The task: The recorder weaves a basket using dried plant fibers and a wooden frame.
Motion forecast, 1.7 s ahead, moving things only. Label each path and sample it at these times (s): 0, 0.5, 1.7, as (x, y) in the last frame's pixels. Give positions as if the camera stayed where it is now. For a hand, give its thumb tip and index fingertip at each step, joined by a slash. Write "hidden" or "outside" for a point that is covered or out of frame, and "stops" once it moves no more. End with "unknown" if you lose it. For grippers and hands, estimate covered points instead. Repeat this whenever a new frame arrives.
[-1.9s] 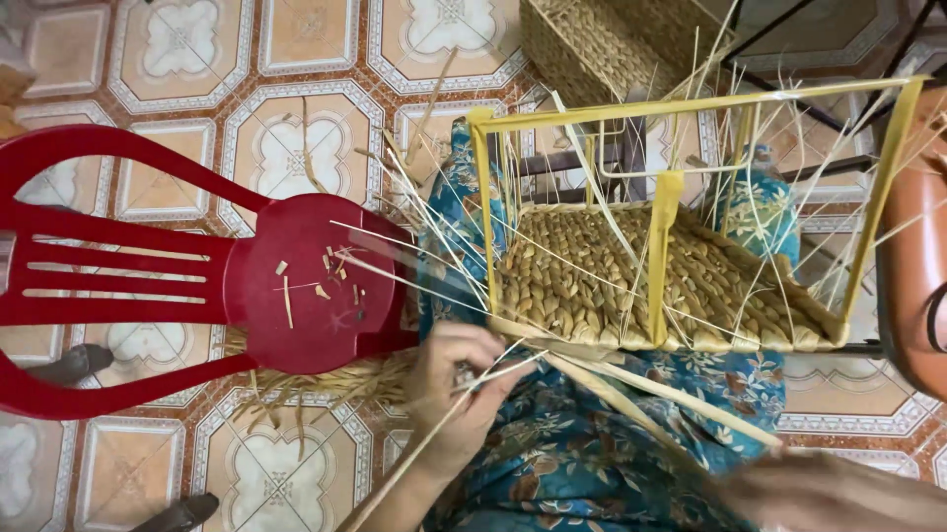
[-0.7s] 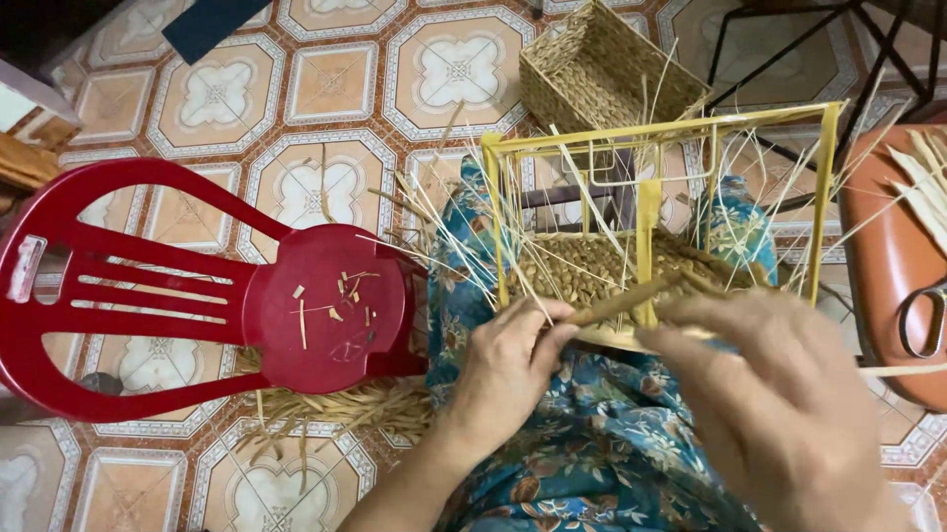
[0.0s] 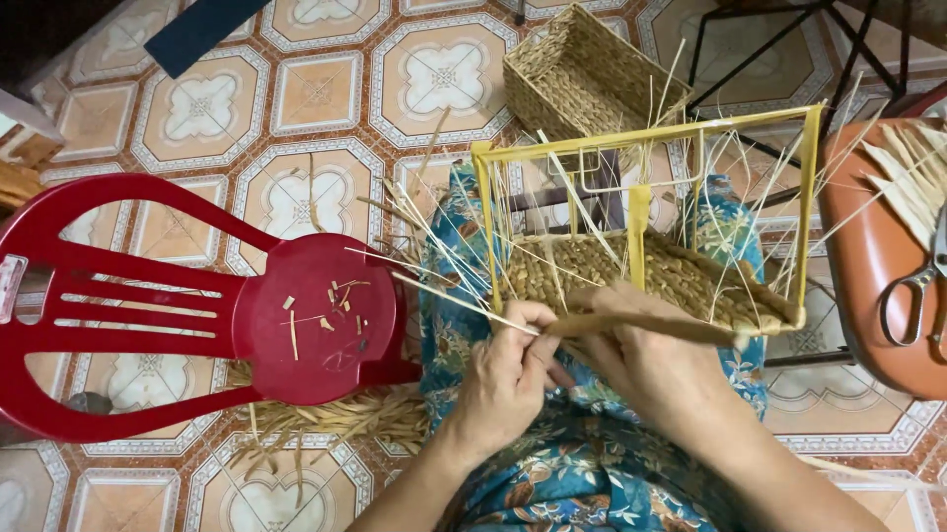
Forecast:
dried fiber weaving strand: (644, 324) (669, 311) (746, 353)
left hand: (550, 327)/(548, 321) (569, 317)/(575, 310) (590, 339)/(594, 323)
right hand: (584, 327)/(577, 299) (623, 332)/(626, 296) (632, 354)/(614, 325)

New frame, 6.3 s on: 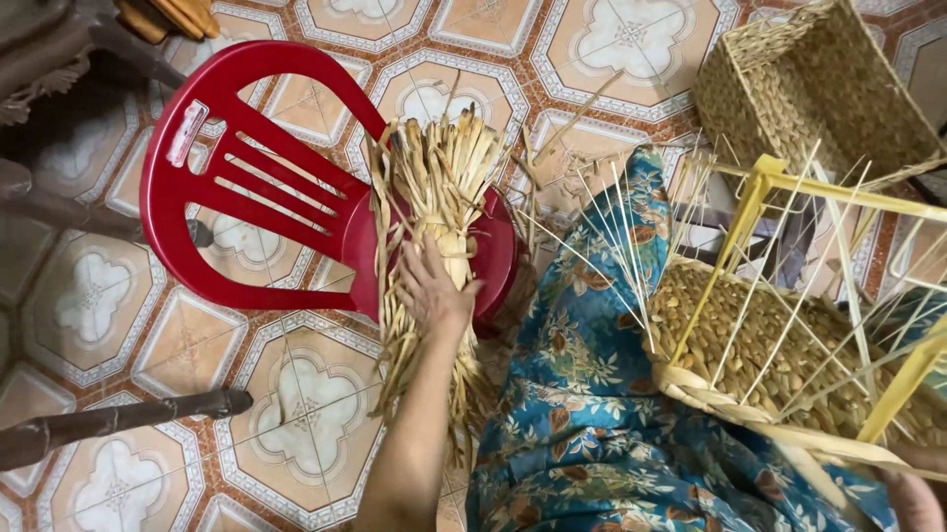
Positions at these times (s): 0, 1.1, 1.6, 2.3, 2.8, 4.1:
partly woven basket with yellow frame: (814, 332) hidden (805, 337) (827, 352) (819, 339) (818, 314)
bundle of dried plant fibers: (432, 266) (415, 276) (416, 270) (427, 272) (420, 283) (419, 289)
dried fiber weaving strand: (829, 446) hidden (816, 447) (788, 442) (781, 430) (845, 417)
left hand: (474, 283)/(420, 227) (454, 265)/(459, 248) (448, 287)/(462, 277) (443, 272)/(443, 265) (424, 239)/(435, 256) (440, 300)/(432, 301)

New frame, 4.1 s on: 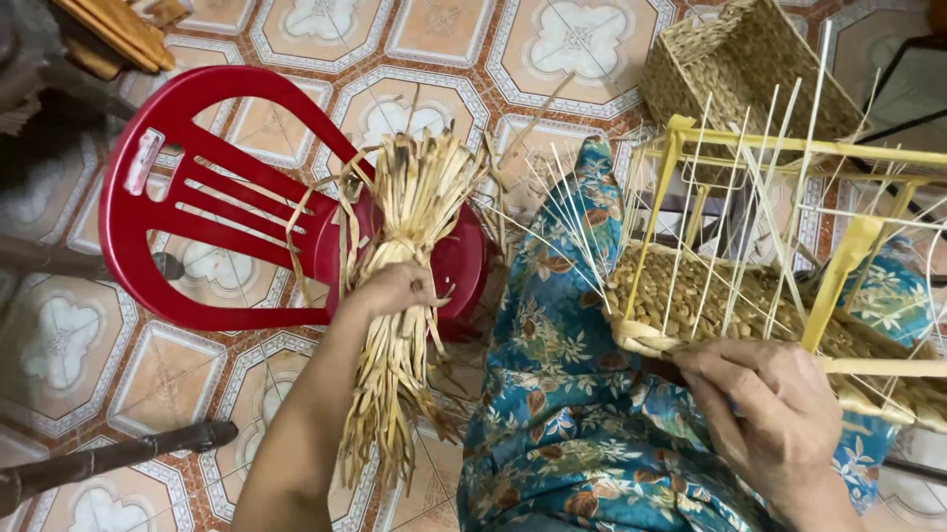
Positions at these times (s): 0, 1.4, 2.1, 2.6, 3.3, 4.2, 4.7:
partly woven basket with yellow frame: (784, 273) (750, 284) stops
bundle of dried plant fibers: (402, 288) (431, 260) (431, 260) (437, 262) (454, 245) (453, 243) (451, 251)
dried fiber weaving strand: (814, 365) (782, 375) stops
left hand: (425, 298)/(417, 299) (444, 255)/(451, 239) (420, 255)/(415, 244) (419, 247)/(421, 239) (397, 232)/(385, 212) (446, 242)/(446, 240) (440, 235)/(436, 233)
right hand: (685, 372)/(691, 356) (454, 248)/(451, 253) (493, 312)/(483, 264) (488, 255)/(487, 238) (491, 236)/(483, 223) (457, 248)/(457, 233) (458, 247)/(465, 233)

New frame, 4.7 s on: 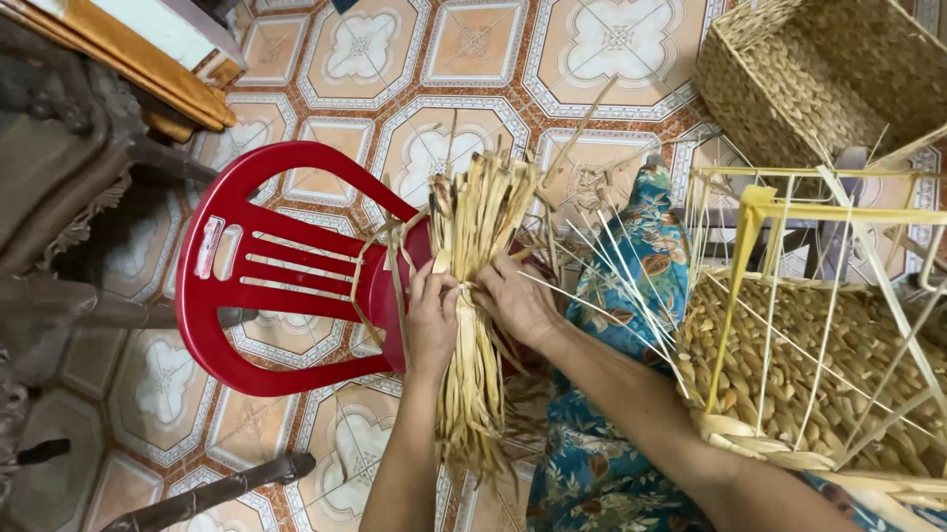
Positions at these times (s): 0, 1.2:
left hand: (457, 288)/(453, 285) (446, 302)/(397, 300)
right hand: (478, 297)/(484, 281) (499, 305)/(496, 275)

